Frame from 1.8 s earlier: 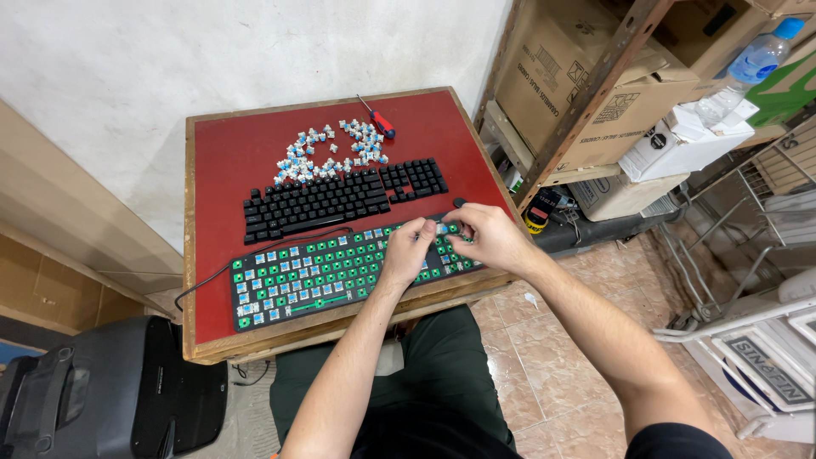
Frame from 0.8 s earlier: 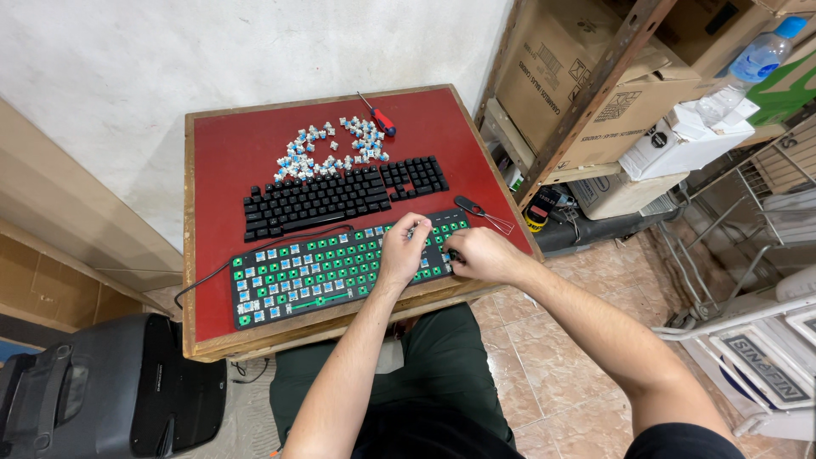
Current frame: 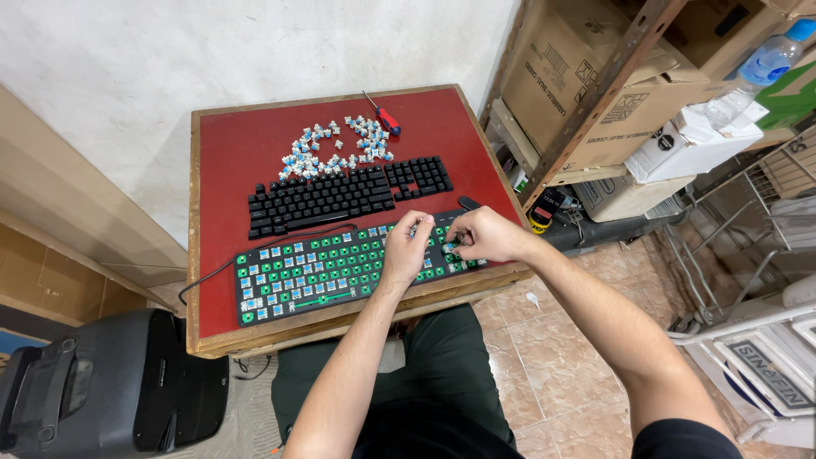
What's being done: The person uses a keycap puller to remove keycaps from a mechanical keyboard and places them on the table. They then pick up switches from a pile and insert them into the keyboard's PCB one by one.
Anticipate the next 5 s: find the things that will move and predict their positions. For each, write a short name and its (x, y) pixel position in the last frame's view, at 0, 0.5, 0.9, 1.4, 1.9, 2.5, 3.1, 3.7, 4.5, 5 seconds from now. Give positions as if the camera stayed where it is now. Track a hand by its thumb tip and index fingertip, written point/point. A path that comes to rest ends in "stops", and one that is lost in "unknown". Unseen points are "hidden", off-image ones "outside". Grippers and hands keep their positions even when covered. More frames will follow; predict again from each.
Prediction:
small metal switch puller: (459, 240) (413, 219) (448, 212) (443, 214) (444, 213) (443, 214) (439, 217) (437, 230) (424, 244) (429, 230)
handful of blue and white switches: (413, 231) (394, 219) (339, 157) (315, 110) (317, 117) hidden hidden hidden hidden hidden
blue and white switch: (450, 247) (394, 206) hidden hidden hidden hidden hidden hidden hidden hidden
left hand: (430, 219)/(434, 224) (384, 192)/(398, 205) (343, 138)/(353, 156) (328, 93)/(328, 104) (331, 112)/(333, 107) (336, 120)/(341, 99) (365, 229)/(372, 216) (373, 222)/(382, 208) (370, 223)/(384, 209) (396, 228)/(396, 222)
right hand: (456, 253)/(450, 240) (408, 227)/(398, 207) (434, 217)/(435, 201) (431, 219)/(432, 203) (432, 219)/(433, 203) (430, 219)/(431, 204) (429, 226)/(429, 208) (426, 239)/(424, 220) (421, 252)/(413, 237) (424, 241)/(416, 223)

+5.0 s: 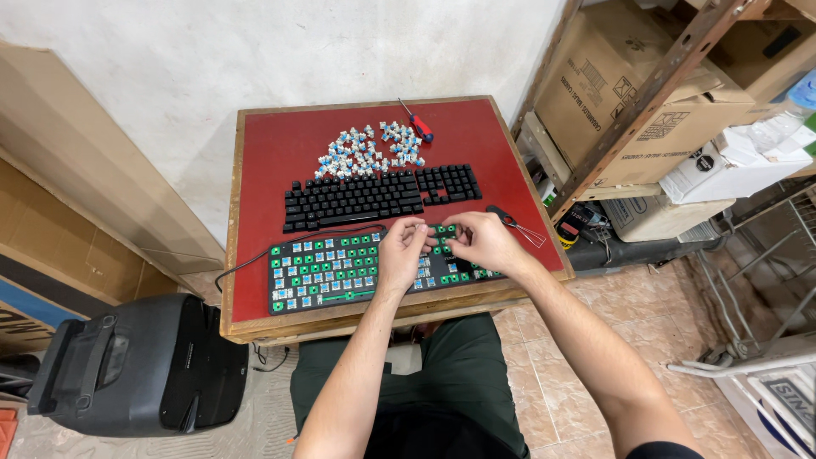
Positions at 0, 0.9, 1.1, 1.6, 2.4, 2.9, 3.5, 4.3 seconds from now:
small metal switch puller: (456, 232) (462, 265) (461, 247) (435, 226) (417, 232) (417, 231) (402, 225) (404, 229)
blue and white switch: (453, 268) (454, 264) (450, 246) hidden hidden hidden hidden hidden
left hand: (424, 228)/(425, 222) (405, 224)/(418, 218) (407, 222)/(419, 220) (400, 216)/(412, 224) (378, 212)/(388, 224) (371, 209)/(387, 222) (373, 208)/(389, 216) (378, 213)/(386, 217)
right hand: (451, 242)/(444, 224) (462, 272)/(456, 259) (459, 256)/(452, 239) (429, 234)/(422, 215) (417, 239)/(411, 224) (417, 239)/(410, 223) (399, 234)/(391, 214) (404, 239)/(397, 225)

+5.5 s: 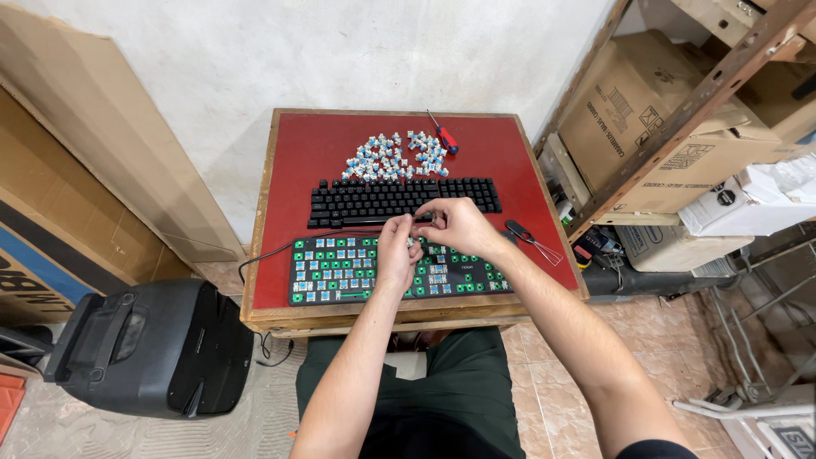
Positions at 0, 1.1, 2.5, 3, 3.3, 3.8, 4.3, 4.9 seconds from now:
small metal switch puller: (427, 222) (456, 242) (450, 267) (453, 256) (439, 235) (453, 262) (448, 273) (451, 262)
blue and white switch: hidden hidden (442, 268) (449, 256) (428, 233) hidden hidden hidden
right hand: (423, 234)/(418, 214) (450, 249)/(443, 232) (448, 277)/(441, 263) (449, 269)/(444, 255) (436, 242)/(430, 224) (450, 276)/(443, 259) (446, 286)/(441, 273) (449, 271)/(441, 255)

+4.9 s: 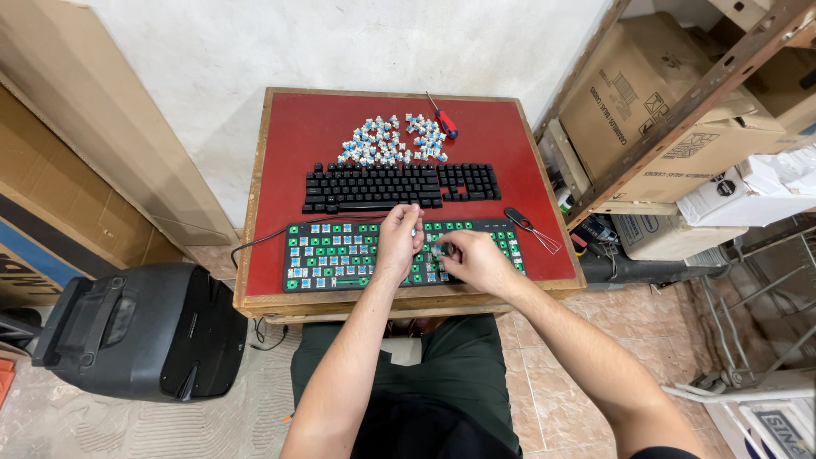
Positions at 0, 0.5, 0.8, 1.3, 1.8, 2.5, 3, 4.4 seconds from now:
small metal switch puller: (447, 250) (441, 218) (459, 241) (456, 271) (453, 271) (443, 223) (441, 266) (453, 217)
handful of blue and white switches: (414, 232) (412, 225) (412, 223) (412, 222) (414, 221) (420, 231) (398, 216) (395, 190)
blue and white switch: hidden hidden hidden (445, 275) (445, 275) (430, 223) hidden hidden
left hand: (416, 204)/(422, 212) (428, 209)/(435, 216) (427, 209)/(430, 217) (429, 211)/(431, 216) (429, 212)/(431, 217) (423, 201)/(432, 211) (413, 201)/(419, 210) (411, 178)/(409, 181)
right hand: (446, 259)/(438, 243) (437, 225)/(432, 206) (454, 251)/(446, 230) (453, 286)/(446, 266) (451, 282)/(445, 268) (437, 235)/(434, 217) (440, 279)/(431, 262) (443, 220)/(445, 206)

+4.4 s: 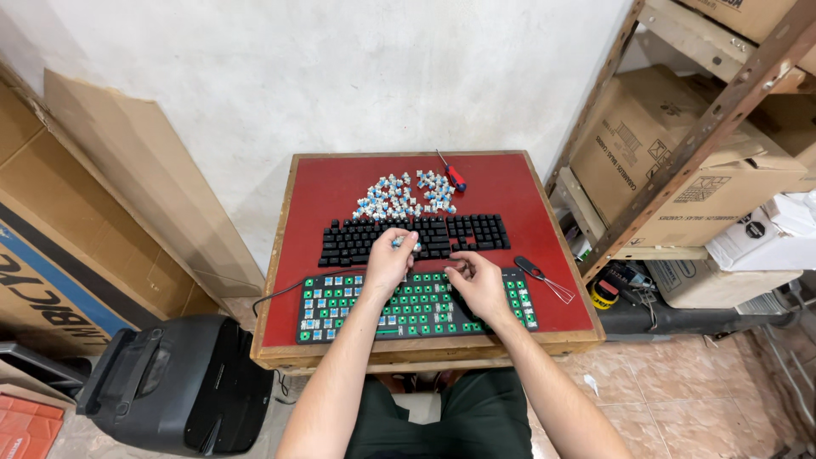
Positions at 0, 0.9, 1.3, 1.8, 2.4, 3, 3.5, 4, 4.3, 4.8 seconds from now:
small metal switch puller: (459, 268) (463, 263) (461, 266) (460, 274) (412, 276) (411, 278) (419, 266) stops
handful of blue and white switches: (402, 244) (407, 185) hidden hidden hidden hidden hidden hidden hidden hidden
blue and white switch: hidden hidden hidden (401, 280) (401, 280) (403, 279) (391, 278) (386, 257) (385, 208) hidden
left hand: (416, 232)/(415, 236) (422, 190)/(420, 185) (416, 192)/(413, 189) (394, 283)/(394, 273) (401, 293)/(394, 278) (402, 294)/(395, 277) (394, 284)/(393, 272) (388, 262)/(388, 252) (386, 213)/(387, 206) (378, 207)/(378, 201)
right hand: (449, 271)/(452, 258) (452, 267)/(453, 258) (451, 269)/(453, 258) (451, 281)/(451, 263) (409, 287)/(406, 271) (407, 286)/(403, 272) (415, 269)/(412, 260) stops

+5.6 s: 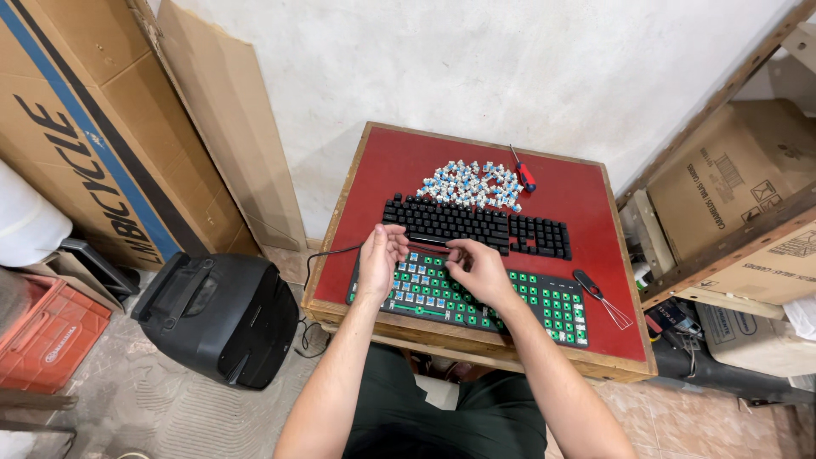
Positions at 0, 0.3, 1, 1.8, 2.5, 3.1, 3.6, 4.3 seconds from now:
small metal switch puller: (459, 260) (426, 255) (432, 240) (429, 266) (434, 242) (437, 277) (434, 284) (428, 265)
blue and white switch: hidden (415, 259) (420, 242) hidden hidden hidden hidden hidden
left hand: (378, 224)/(402, 229) (373, 227)/(400, 227) (395, 228)/(404, 229) (406, 237)/(410, 233) (421, 241)/(419, 243) (405, 240)/(410, 239) (395, 240)/(395, 232) (398, 237)/(408, 240)
right hand: (449, 267)/(447, 247) (421, 265)/(417, 249) (427, 249)/(427, 235) (426, 280)/(426, 268) (427, 251)/(427, 234) (434, 290)/(431, 273) (431, 290)/(428, 276) (423, 277)/(421, 259)

